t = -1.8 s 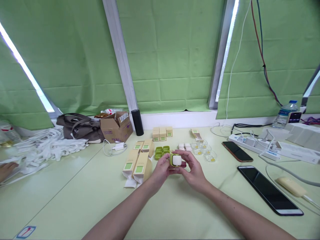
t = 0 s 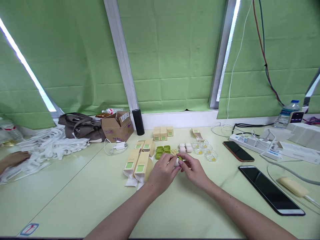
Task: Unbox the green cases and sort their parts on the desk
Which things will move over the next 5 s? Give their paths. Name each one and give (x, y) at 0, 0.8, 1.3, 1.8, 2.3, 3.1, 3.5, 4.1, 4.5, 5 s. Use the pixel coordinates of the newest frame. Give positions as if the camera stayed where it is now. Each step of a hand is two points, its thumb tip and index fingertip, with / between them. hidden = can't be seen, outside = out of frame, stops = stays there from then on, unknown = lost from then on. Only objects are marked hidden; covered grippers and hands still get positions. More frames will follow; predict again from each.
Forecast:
green case base: (179, 159) (180, 157) (180, 158) (181, 160) (180, 159) (180, 157) (175, 166) (176, 173) stops
white rounded insert: (177, 162) (178, 160) (179, 161) (178, 162) (176, 159) (173, 155) (166, 148) (167, 148) (178, 158) (192, 146)
left hand: (178, 166)/(180, 160) (178, 165)/(180, 156) (179, 165)/(183, 156) (177, 164)/(182, 156) (175, 163)/(178, 155) (172, 158)/(173, 151) (164, 149)/(164, 145) (165, 149)/(165, 145) (178, 161)/(176, 155) (172, 157)/(175, 155)
right hand: (178, 161)/(174, 155) (181, 159)/(177, 153) (182, 161)/(176, 152) (180, 161)/(175, 155) (179, 165)/(175, 153) (181, 161)/(179, 151) (183, 171)/(177, 162) (189, 176)/(176, 168) (178, 164)/(178, 156) (193, 149)/(193, 143)

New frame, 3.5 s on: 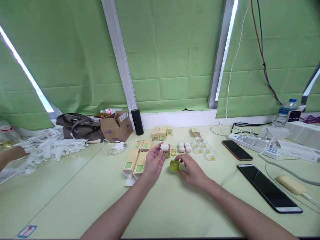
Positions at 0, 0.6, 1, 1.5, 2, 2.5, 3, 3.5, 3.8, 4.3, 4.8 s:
green case base: (174, 165) (175, 173) (175, 173) (175, 173) (175, 173) (175, 173) (176, 174) (172, 161) (173, 162) (176, 165) (181, 159)
white rounded insert: (165, 147) (166, 147) (176, 158) (191, 146) (190, 152) stops
left hand: (163, 149)/(163, 144) (164, 149)/(164, 145) (177, 160)/(175, 155) (171, 157)/(174, 155) (171, 159)/(175, 158) (172, 162)/(175, 161) (173, 169)/(175, 168) (171, 157)/(169, 158) (172, 160)/(171, 157) (177, 166)/(175, 160) (175, 163)/(176, 154)
right hand: (182, 171)/(176, 162) (188, 176)/(175, 167) (177, 164)/(177, 156) (192, 149)/(192, 143) (195, 154)/(189, 150) (197, 156)/(189, 151) (193, 156)/(187, 153) (182, 169)/(176, 157) (176, 172)/(175, 156) (178, 171)/(175, 159) (180, 165)/(180, 154)

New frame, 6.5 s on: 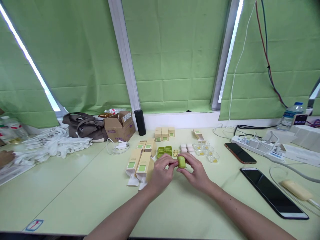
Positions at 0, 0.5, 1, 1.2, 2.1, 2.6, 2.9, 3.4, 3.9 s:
green case base: (182, 162) (183, 159) (180, 160) (181, 162) (181, 164) (181, 163) (181, 162) (181, 162) (175, 156)
left hand: (176, 162)/(179, 165) (179, 163)/(178, 152) (180, 165)/(178, 156) (180, 167)/(179, 158) (179, 167)/(182, 160) (180, 167)/(180, 158) (180, 167)/(180, 158) (180, 167)/(180, 158) (175, 162)/(174, 153)
right hand: (178, 168)/(177, 156) (182, 163)/(183, 146) (184, 164)/(181, 157) (185, 163)/(180, 160) (187, 162)/(181, 164) stops

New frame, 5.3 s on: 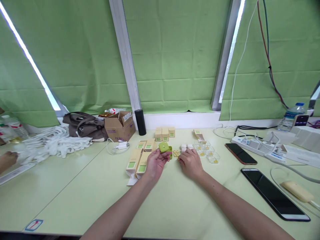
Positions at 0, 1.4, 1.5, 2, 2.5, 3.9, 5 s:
green case base: (163, 147) (170, 162) stops
beige carton with green label: (172, 133) (172, 133) (172, 133) (172, 133) (172, 133) (172, 133) (180, 132)
left hand: (161, 148)/(163, 151) (164, 167)/(167, 172) (163, 167)/(167, 172) (163, 168)/(166, 172) (162, 167)/(165, 171) (168, 135)/(167, 128) (178, 135)/(177, 128)
right hand: (181, 158)/(180, 161) (182, 176)/(181, 181) (182, 176)/(180, 181) (182, 177)/(180, 181) (181, 177)/(180, 181) (183, 177)/(177, 176) (184, 175)/(178, 173)

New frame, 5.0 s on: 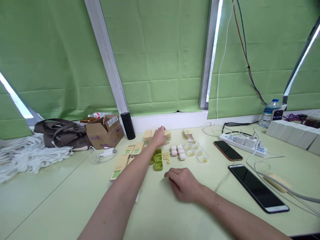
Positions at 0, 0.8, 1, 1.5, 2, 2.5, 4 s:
beige carton with green label: (167, 135) (167, 169) (167, 170) (169, 168) (171, 173) (166, 168) (167, 169)
left hand: (168, 137)/(166, 131) (159, 160)/(161, 155) (162, 171)/(168, 159) (173, 179)/(166, 162) (169, 178)/(168, 165) (165, 175)/(165, 163) (166, 176)/(169, 165)
right hand: (173, 181)/(166, 179) (171, 177)/(171, 157) (173, 177)/(171, 158) (172, 173)/(171, 156) (180, 175)/(173, 154) (174, 173)/(173, 157) (174, 171)/(172, 155)

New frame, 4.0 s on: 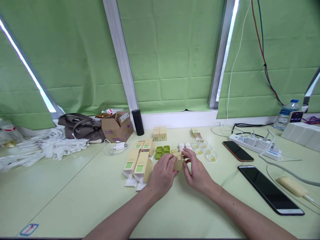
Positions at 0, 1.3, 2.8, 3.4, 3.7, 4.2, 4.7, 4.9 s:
beige carton with green label: (178, 162) (174, 161) (174, 163) (167, 159) (167, 151) (169, 153) (176, 160) (178, 160)
green case with clear lid: hidden hidden hidden (186, 156) (188, 158) (183, 168) (184, 171) (184, 171)
left hand: (175, 169)/(179, 159) (174, 170)/(175, 158) (169, 171)/(180, 155) (165, 164)/(172, 149) (166, 157)/(161, 142) (163, 153)/(166, 149) (169, 157)/(173, 153) (170, 157)/(173, 152)
right hand: (184, 165)/(182, 150) (194, 150)/(193, 144) (179, 162)/(179, 164) (191, 149)/(192, 153) (189, 151)/(191, 155) (184, 161)/(183, 161) (180, 161)/(179, 155) (181, 159)/(179, 155)

